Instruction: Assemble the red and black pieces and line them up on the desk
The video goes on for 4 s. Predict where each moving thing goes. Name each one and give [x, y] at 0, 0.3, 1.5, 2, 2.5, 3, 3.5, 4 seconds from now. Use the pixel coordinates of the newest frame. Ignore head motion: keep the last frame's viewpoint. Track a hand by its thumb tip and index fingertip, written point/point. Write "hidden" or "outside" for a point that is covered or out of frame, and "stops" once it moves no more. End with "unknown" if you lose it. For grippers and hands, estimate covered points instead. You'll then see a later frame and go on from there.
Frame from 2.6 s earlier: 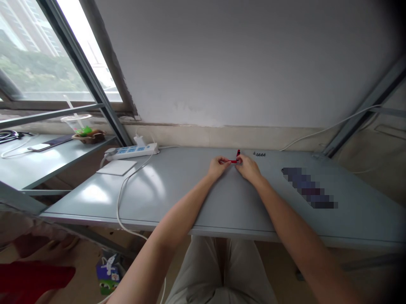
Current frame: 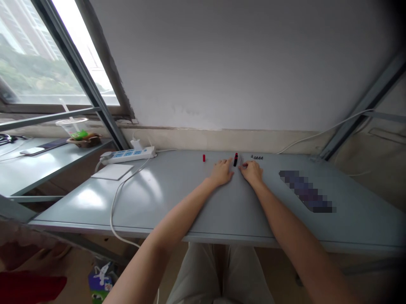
clear pen barrel with black grip: [235, 163] [235, 163] [231, 164] [231, 165] [230, 165] [222, 161] [210, 158] [209, 157]
left hand: [232, 171]/[232, 159] [234, 168]/[237, 160] [228, 167]/[227, 166] [227, 166]/[226, 166] [226, 165]/[225, 163] [201, 157]/[203, 157] [199, 158]/[198, 157] [199, 157]/[199, 155]
right hand: [240, 166]/[243, 166] [240, 165]/[243, 165] [243, 168]/[242, 166] [239, 167]/[238, 165] [234, 169]/[233, 167] [222, 168]/[222, 167] [210, 163]/[210, 163] [215, 166]/[216, 163]

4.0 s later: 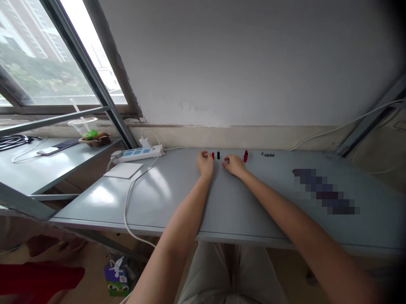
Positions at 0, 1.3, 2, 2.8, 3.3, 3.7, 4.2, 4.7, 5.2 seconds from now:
clear pen barrel with red grip: [246, 159] [240, 161] [235, 160] [239, 160] [241, 162] [239, 164] [239, 161] [229, 157] [223, 155]
left hand: [208, 155]/[208, 152] [236, 163]/[237, 162] [231, 161]/[231, 161] [234, 161]/[234, 160] [237, 162]/[237, 162] [236, 163]/[236, 162] [228, 156]/[230, 156] [215, 154]/[219, 155] [214, 155]/[218, 155]
right hand: [224, 164]/[225, 161] [247, 168]/[246, 163] [250, 155]/[249, 155] [252, 155]/[252, 157] [245, 159]/[245, 161] [240, 168]/[239, 166] [239, 168]/[240, 167] [228, 163]/[228, 163] [220, 161]/[223, 161]

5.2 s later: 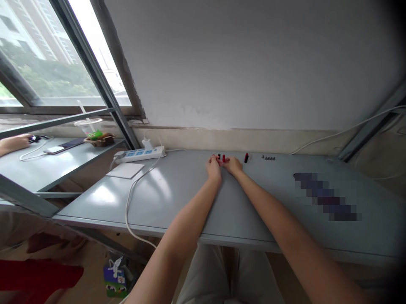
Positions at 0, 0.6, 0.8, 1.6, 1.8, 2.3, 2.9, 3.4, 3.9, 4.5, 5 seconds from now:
clear pen barrel with black grip: [246, 160] [246, 160] [246, 160] hidden hidden hidden hidden [243, 168] [240, 165] stops
left hand: [214, 157]/[219, 158] [233, 159]/[235, 158] [244, 170]/[245, 156] [246, 165]/[247, 155] [246, 165]/[247, 155] [243, 162]/[247, 155] [242, 166]/[244, 164] [239, 170]/[242, 167] [236, 166]/[236, 164] stops
right hand: [221, 163]/[223, 164] [240, 165]/[239, 164] [253, 166]/[252, 164] [253, 168]/[249, 163] [252, 169]/[249, 164] [250, 168]/[247, 163] [249, 168]/[246, 163] [248, 167]/[247, 164] [252, 158]/[252, 160] stops

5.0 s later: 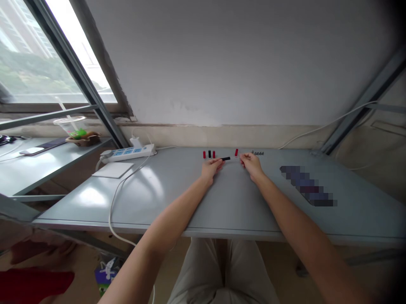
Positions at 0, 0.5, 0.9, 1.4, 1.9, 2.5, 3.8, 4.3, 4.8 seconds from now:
clear pen barrel with black grip: [226, 159] [227, 160] [228, 161] [226, 161] [229, 160] [223, 155] [219, 153] stops
left hand: [223, 160]/[223, 161] [224, 161]/[224, 162] [225, 163]/[225, 162] [223, 159]/[223, 158] [226, 162]/[225, 159] [211, 154]/[212, 156] [233, 163]/[235, 153] [234, 156]/[237, 152] [230, 160]/[231, 160]
right hand: [240, 154]/[241, 157] [232, 159]/[233, 160] [232, 160]/[231, 161] [229, 166]/[228, 163] [231, 166]/[230, 164] [222, 160]/[222, 159] [244, 158]/[242, 157] [242, 161]/[240, 158] [237, 160]/[236, 157]

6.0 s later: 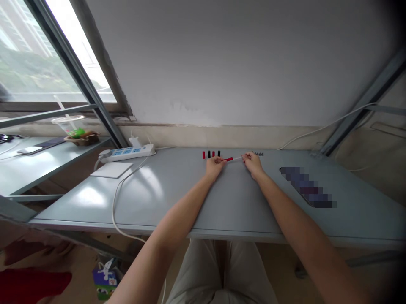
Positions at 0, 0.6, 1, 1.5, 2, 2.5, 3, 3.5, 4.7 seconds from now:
left hand: [226, 161]/[225, 161] [227, 162]/[225, 162] [228, 161]/[226, 161] [226, 160]/[225, 160] [220, 156]/[221, 157] [213, 155]/[215, 157] [221, 162]/[222, 165] [224, 167]/[224, 169] [224, 167]/[224, 169]
right hand: [243, 155]/[242, 157] [242, 155]/[242, 158] [240, 155]/[241, 158] [232, 163]/[233, 162] [230, 163]/[230, 161] [224, 161]/[223, 160] [225, 162]/[227, 160] [231, 167]/[229, 162] [231, 167]/[228, 162]

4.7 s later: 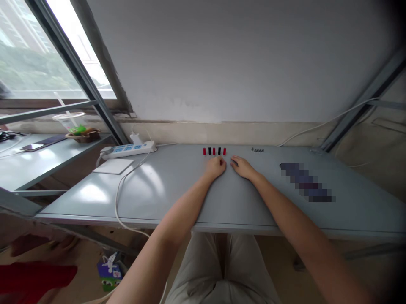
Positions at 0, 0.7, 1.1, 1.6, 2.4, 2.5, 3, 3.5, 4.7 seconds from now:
clear pen barrel with red grip: [225, 151] [225, 151] [227, 153] [230, 157] [227, 156] [227, 156] [227, 158] [229, 160] [240, 149]
left hand: [225, 163]/[224, 165] [223, 157]/[223, 153] [226, 159]/[225, 145] [228, 157]/[230, 155] [223, 156]/[225, 154] [223, 156]/[225, 154] [223, 157]/[225, 155] [225, 159]/[227, 157] [228, 163]/[231, 162]
right hand: [231, 163]/[228, 158] [231, 164]/[229, 159] [231, 163]/[228, 159] [234, 157]/[230, 154] [234, 156]/[231, 154] [233, 158]/[231, 155] [231, 161]/[230, 161] [233, 162]/[232, 160] [238, 151]/[240, 151]

